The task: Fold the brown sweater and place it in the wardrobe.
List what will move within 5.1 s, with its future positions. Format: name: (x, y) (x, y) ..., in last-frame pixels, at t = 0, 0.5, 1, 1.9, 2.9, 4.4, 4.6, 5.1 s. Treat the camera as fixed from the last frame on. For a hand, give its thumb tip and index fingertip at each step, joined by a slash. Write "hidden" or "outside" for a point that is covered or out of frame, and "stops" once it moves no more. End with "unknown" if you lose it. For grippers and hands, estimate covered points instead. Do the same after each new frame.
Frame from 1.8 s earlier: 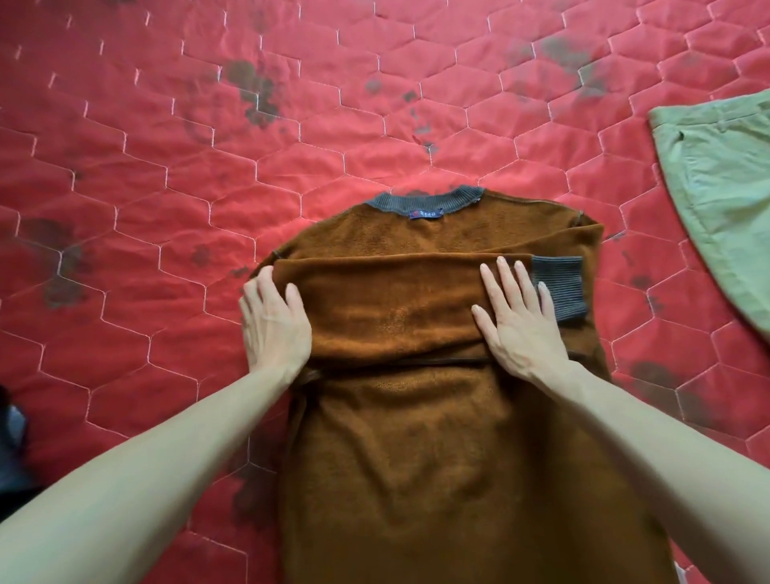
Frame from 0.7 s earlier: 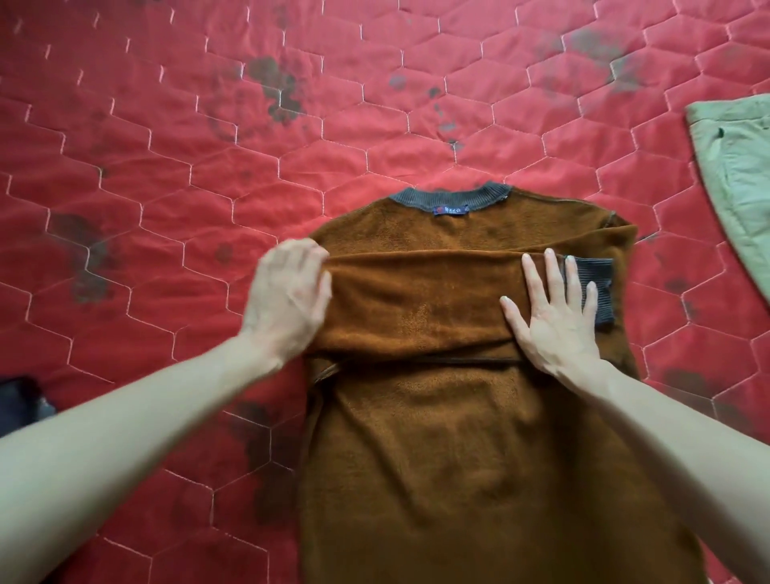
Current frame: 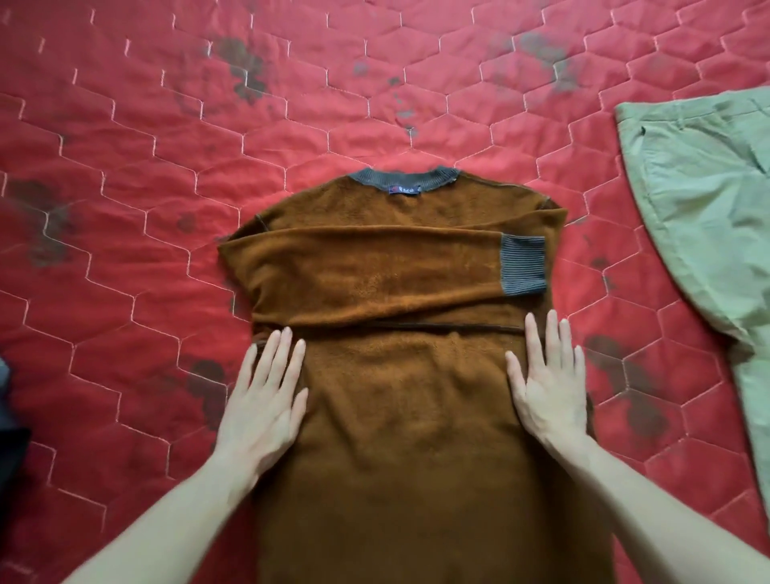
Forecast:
brown sweater: (411, 371) (411, 371) (411, 371) (414, 373) (402, 295) (400, 291) (396, 322) (402, 361)
left hand: (302, 389)/(292, 343) outside/(346, 539) outside (253, 526)/(275, 515) (239, 194)/(240, 210) (289, 262)/(253, 277) (268, 288)/(242, 290) (249, 321)/(241, 285)
right hand: (515, 356)/(535, 320) (503, 551)/(488, 489) outside/(512, 583) (626, 543)/(604, 526) (552, 151)/(557, 165) (513, 248)/(538, 257) (525, 290)/(538, 296) (521, 346)/(539, 347)

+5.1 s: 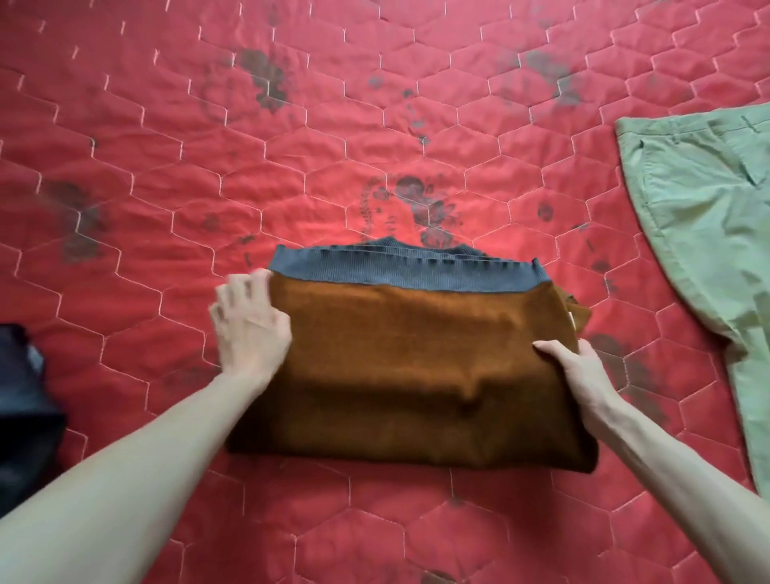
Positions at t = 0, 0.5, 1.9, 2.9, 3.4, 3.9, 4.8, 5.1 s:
brown sweater: (411, 359) (334, 344) (318, 354) (320, 398) (321, 338) (327, 343) (333, 330) (328, 330)
left hand: (274, 315)/(267, 282) (303, 293)/(333, 317) (225, 358)/(271, 334) (251, 416)/(272, 396) (288, 336)/(273, 314) (277, 309)/(264, 278) (326, 322)/(320, 292) (317, 322)/(316, 291)
right hand: (530, 342)/(545, 344) (352, 328)/(372, 276) (407, 380)/(375, 341) (372, 448)/(365, 392) (368, 312)/(368, 300) (399, 304)/(408, 312) (371, 278)/(377, 267) (330, 313)/(345, 289)

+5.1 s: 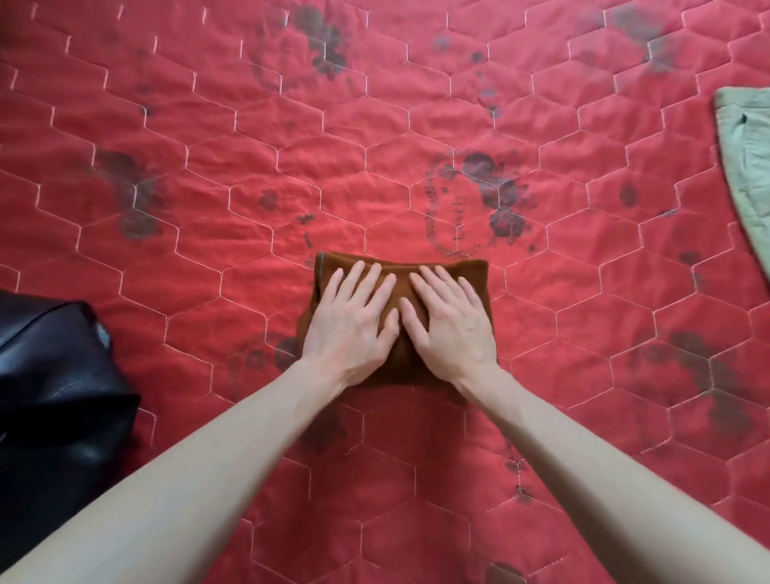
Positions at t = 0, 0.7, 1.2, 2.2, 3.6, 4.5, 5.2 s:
brown sweater: (398, 319) (404, 320) (394, 352) hidden hidden hidden hidden
left hand: (389, 312)/(383, 276) (361, 287)/(303, 313) (354, 329)/(346, 353) unknown
right hand: (404, 303)/(414, 276) (451, 281)/(503, 279) (432, 327)/(431, 343) unknown

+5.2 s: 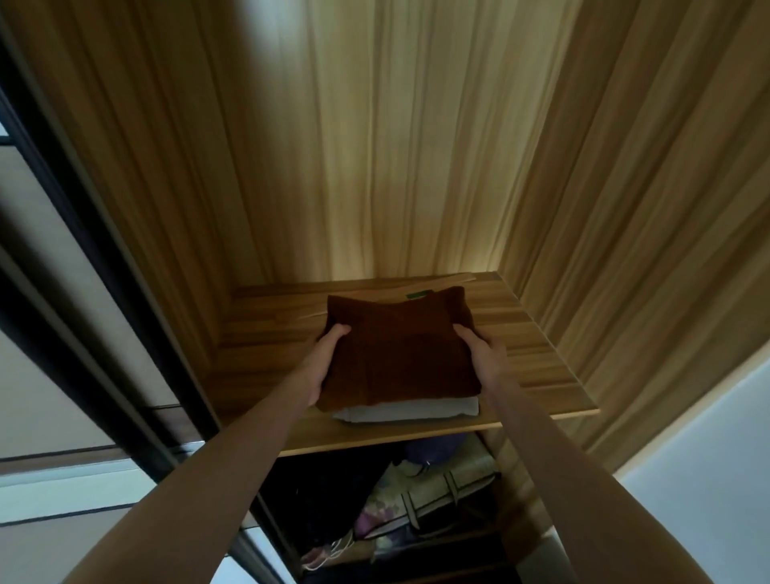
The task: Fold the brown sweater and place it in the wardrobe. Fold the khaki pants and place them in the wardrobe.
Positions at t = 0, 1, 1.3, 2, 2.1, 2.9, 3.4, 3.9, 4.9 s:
brown sweater: (399, 352) (404, 365) (393, 368) (393, 368) (393, 368) (393, 368) (393, 368) hidden hidden
left hand: (355, 322)/(347, 331) (399, 350)/(380, 324) (399, 356)/(370, 326) (387, 353)/(364, 324) (377, 360)/(354, 327) outside unknown
right hand: (455, 324)/(463, 332) (416, 339)/(423, 323) (409, 351)/(431, 328) (424, 338)/(428, 317) (420, 345)/(425, 322) outside/(161, 493) unknown

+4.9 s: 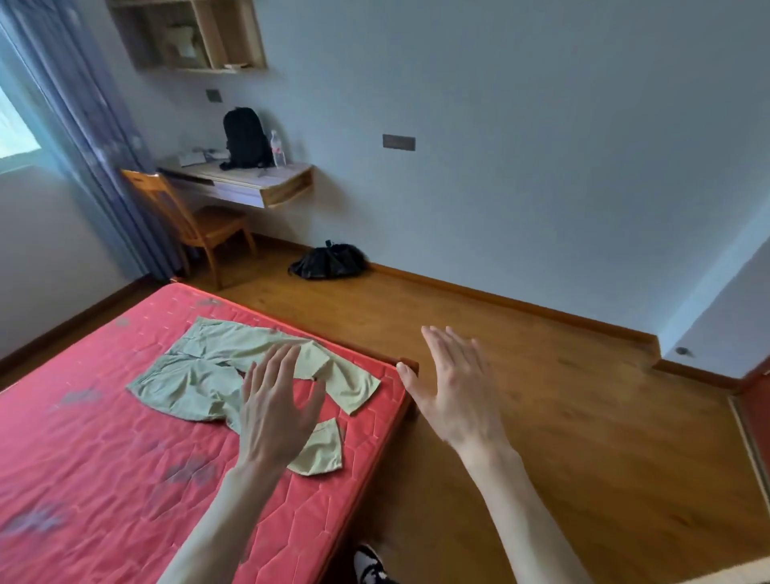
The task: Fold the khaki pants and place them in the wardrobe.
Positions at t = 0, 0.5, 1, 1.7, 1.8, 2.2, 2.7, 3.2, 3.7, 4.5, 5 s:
khaki pants: (235, 376) (235, 376) (235, 376) (235, 376) (235, 376) (235, 376) (235, 376) (235, 376) (220, 367) (211, 354) (178, 270)
left hand: (321, 379)/(298, 349) (230, 316)/(205, 306) (189, 296)/(163, 292) (186, 271)/(162, 274) (181, 272)/(156, 276) (168, 297)/(149, 303) (171, 352)/(161, 356) (182, 380)/(168, 381) (165, 377)/(150, 380) (165, 358)/(164, 359) (176, 270)/(174, 267)
right hand: (401, 363)/(425, 325) (283, 278)/(297, 255) (225, 250)/(231, 235) (224, 241)/(223, 233) (217, 245)/(216, 237) (193, 272)/(192, 266) (214, 325)/(210, 317) (211, 346)/(208, 333) (206, 330)/(210, 319) (205, 329)/(204, 328) (183, 261)/(172, 259)

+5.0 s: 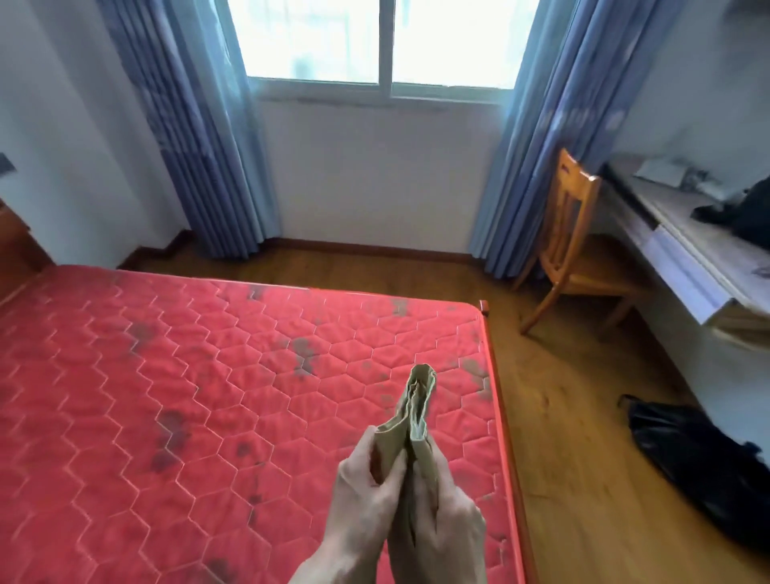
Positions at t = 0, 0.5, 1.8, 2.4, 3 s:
khaki pants: (407, 464) outside outside outside (175, 286)
left hand: (407, 454)/(408, 447) outside unknown

